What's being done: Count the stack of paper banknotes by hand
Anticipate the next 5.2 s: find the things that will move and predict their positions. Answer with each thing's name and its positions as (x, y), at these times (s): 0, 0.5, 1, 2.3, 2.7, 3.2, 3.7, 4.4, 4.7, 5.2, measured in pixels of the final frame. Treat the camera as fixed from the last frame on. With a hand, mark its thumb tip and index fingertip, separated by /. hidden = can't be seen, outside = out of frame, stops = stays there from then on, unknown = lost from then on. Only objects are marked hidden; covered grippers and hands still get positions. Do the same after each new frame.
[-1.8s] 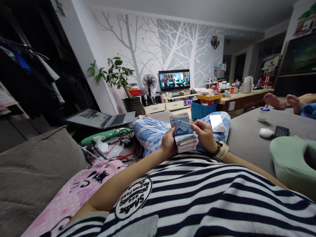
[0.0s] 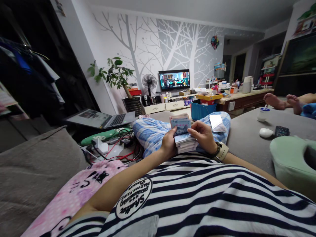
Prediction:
right hand: (188, 129)/(193, 133) (190, 124)/(194, 128) (191, 125)/(194, 131) (190, 126)/(193, 132) (190, 125)/(192, 134) (191, 123)/(195, 131) stops

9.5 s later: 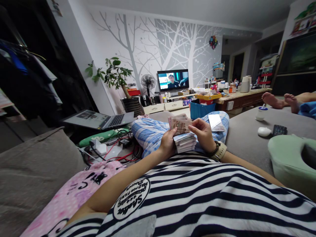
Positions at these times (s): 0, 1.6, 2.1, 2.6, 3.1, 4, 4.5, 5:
right hand: (188, 126)/(193, 129) (189, 123)/(191, 129) (189, 124)/(191, 129) (189, 124)/(191, 130) (189, 125)/(191, 131) (188, 124)/(193, 122) (189, 123)/(193, 130) (190, 123)/(193, 130)

